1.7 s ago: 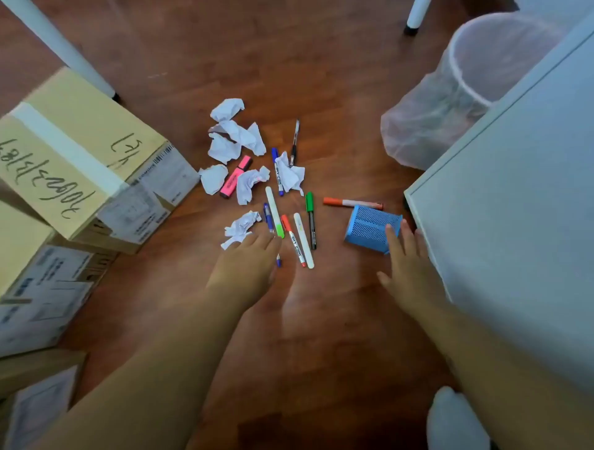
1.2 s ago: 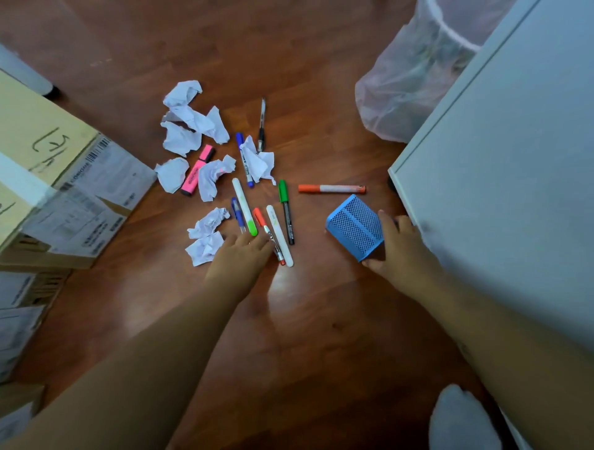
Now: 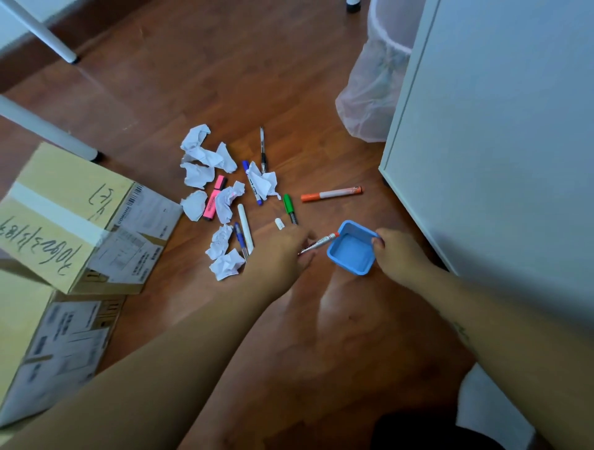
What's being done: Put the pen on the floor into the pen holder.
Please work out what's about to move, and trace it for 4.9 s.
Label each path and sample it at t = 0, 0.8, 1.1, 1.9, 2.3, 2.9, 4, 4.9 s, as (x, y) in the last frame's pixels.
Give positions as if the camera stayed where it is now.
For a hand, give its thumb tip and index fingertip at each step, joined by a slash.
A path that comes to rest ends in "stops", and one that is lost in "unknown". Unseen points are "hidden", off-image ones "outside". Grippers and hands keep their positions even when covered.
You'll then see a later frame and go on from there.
blue mesh pen holder: (353, 248) (342, 260) (311, 260) (274, 298) stops
slim red-capped marker: (317, 244) (329, 255) (329, 255) (329, 255) (274, 290) (268, 291) stops
blue ballpoint pen: (241, 243) (241, 243) (241, 243) (241, 243) (241, 243) (241, 243) (239, 244) (257, 266)
green-capped black marker: (291, 210) (291, 210) (291, 210) (291, 210) (291, 210) (291, 210) (302, 224) (285, 268)
left hand: (313, 248)/(315, 238) (319, 257)/(312, 243) (289, 261)/(290, 252) (250, 302)/(259, 296) (248, 294)/(255, 286) (244, 272)/(244, 273) (245, 264)/(241, 263) (260, 287)/(257, 283)
right hand: (376, 236)/(377, 248) (369, 274)/(362, 267) (335, 260)/(331, 269) (283, 282)/(279, 273) (257, 284)/(264, 278) (289, 227)/(295, 223) (295, 228)/(303, 222) (279, 274)/(282, 272)

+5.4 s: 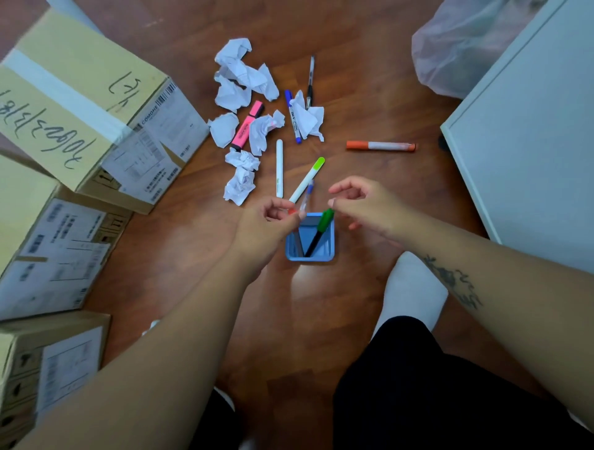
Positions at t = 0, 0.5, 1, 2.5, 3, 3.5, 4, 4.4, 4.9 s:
blue ballpoint pen: (305, 200) (324, 179) (332, 177) (311, 219) stops
white highlighter with green tip: (279, 168) (279, 168) (279, 168) (279, 168) (291, 172) (278, 156) (287, 213) (299, 240) (299, 240)
white highlighter with lime tip: (307, 180) (307, 180) (307, 180) (306, 186) (340, 185) (344, 146) (327, 213) (324, 232) (324, 232)
left hand: (303, 213)/(295, 209) (287, 189)/(286, 200) (287, 181)/(281, 191) (285, 175)/(276, 178) (294, 179)/(286, 182) (285, 172)/(281, 163) (300, 228)/(291, 225) (300, 215)/(291, 210) (292, 161)/(287, 165)
right hand: (328, 200)/(327, 194) (330, 182)/(337, 184) (325, 174)/(330, 177) (301, 176)/(302, 176) (332, 177)/(339, 172) (342, 141)/(340, 137) (324, 212)/(321, 207) (331, 194)/(333, 192) (373, 159)/(371, 157)

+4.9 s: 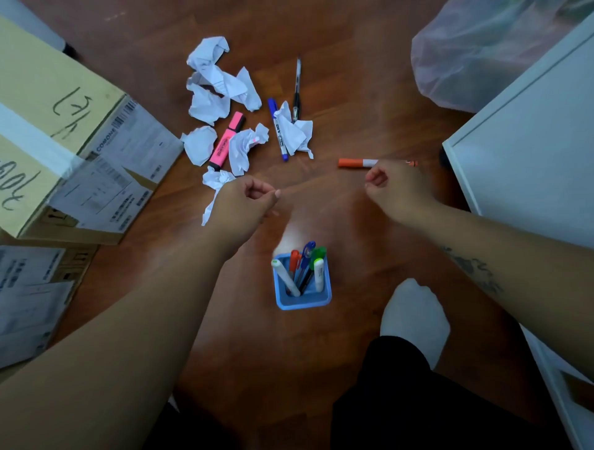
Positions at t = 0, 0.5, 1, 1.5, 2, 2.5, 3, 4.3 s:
thick orange marker: (376, 163) (365, 162) (367, 153) (353, 147) (334, 215) (317, 263) (281, 231) (281, 231)
blue-capped white marker: (278, 129) (277, 126) (277, 135) (281, 117) (294, 204) (306, 240) (323, 236) (288, 220)
left hand: (278, 190)/(272, 193) (287, 148)/(280, 149) (283, 158)/(275, 167) (284, 162)/(282, 164) (291, 260)/(285, 259) (300, 287)/(291, 284) (284, 289)/(276, 286) (267, 181)/(263, 189)
right hand: (369, 183)/(367, 180) (365, 164)/(366, 155) (363, 154)/(366, 147) (352, 137)/(355, 132) (332, 216)/(337, 196) (317, 271)/(315, 252) (325, 226)/(330, 226) (294, 178)/(310, 173)

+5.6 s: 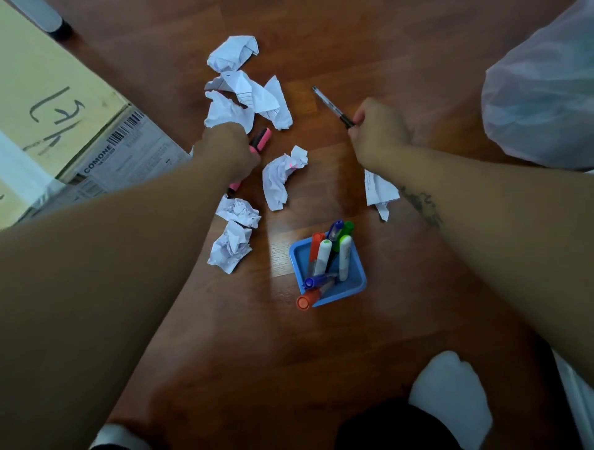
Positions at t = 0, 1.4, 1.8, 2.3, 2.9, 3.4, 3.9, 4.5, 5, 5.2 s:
blue mesh pen holder: (328, 271) (328, 271) (328, 271) (328, 271) (324, 268) (334, 267) (330, 267) (330, 286) (318, 290) (317, 286)
pink highlighter: (249, 160) (294, 377) (305, 341) (310, 360) (304, 412) (358, 435) outside stops
black pen: (339, 112) (337, 290) (332, 270) (336, 255) stops
left hand: (255, 154)/(241, 149) (295, 291)/(301, 282) (295, 272)/(298, 252) (308, 280)/(302, 261) (301, 259)/(286, 263) (318, 263)/(327, 221) (294, 270)/(307, 219) (327, 278)/(309, 268) (274, 265)/(284, 257) (299, 357)/(300, 271)
right hand: (355, 125)/(357, 119) (362, 286)/(360, 289) (366, 268)/(359, 271) (382, 273)/(373, 251) (358, 280)/(345, 251) (354, 291)/(352, 273) (357, 288)/(362, 273) (333, 327)/(335, 251) (320, 299)/(325, 254) (323, 279)/(325, 249)

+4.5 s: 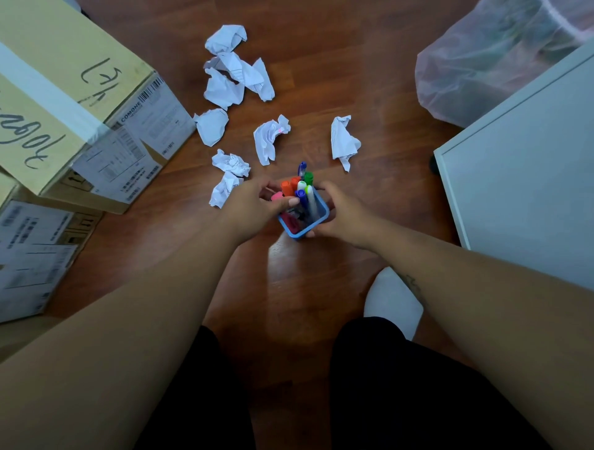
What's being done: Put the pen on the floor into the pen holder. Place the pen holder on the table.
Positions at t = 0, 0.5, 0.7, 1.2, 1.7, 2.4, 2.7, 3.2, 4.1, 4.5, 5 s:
blue mesh pen holder: (303, 213) (294, 217) (294, 216) (296, 218) (294, 215) (294, 185) outside hidden hidden hidden hidden
left hand: (299, 200)/(286, 195) (261, 191)/(268, 190) (279, 250)/(280, 196) (295, 200)/(292, 193) (288, 243)/(288, 197) (285, 207)/(285, 159) outside unknown
right hand: (304, 234)/(306, 185) (294, 215)/(298, 186) (297, 204)/(299, 185) (296, 225)/(297, 190) (301, 232)/(301, 191) (307, 212)/(302, 155) outside unknown

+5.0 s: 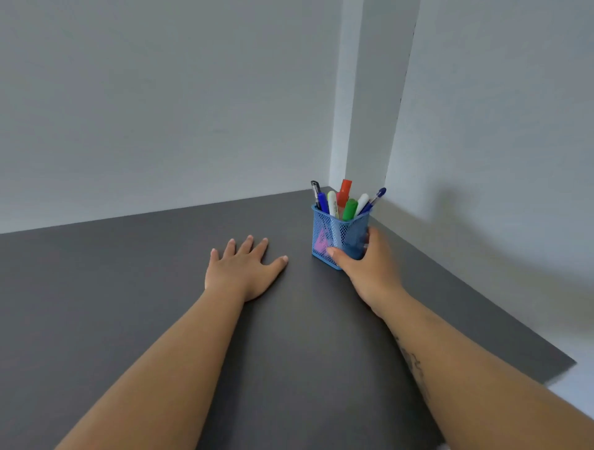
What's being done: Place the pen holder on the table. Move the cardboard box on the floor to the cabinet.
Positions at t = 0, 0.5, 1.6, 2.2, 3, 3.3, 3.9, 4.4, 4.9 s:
blue mesh pen holder: (339, 236) (327, 194) (324, 179) (323, 178) (323, 178) (323, 178) (323, 178) hidden hidden
left hand: (286, 255)/(266, 235) (282, 217)/(265, 207) (278, 211)/(263, 201) (279, 214)/(264, 205) (273, 237)/(265, 224) (222, 317)/(215, 285) unknown
right hand: (327, 246)/(354, 227) (335, 202)/(347, 206) (314, 183)/(337, 177) (310, 219)/(320, 207) (275, 305)/(295, 273) (288, 310)/(301, 292) outside unknown

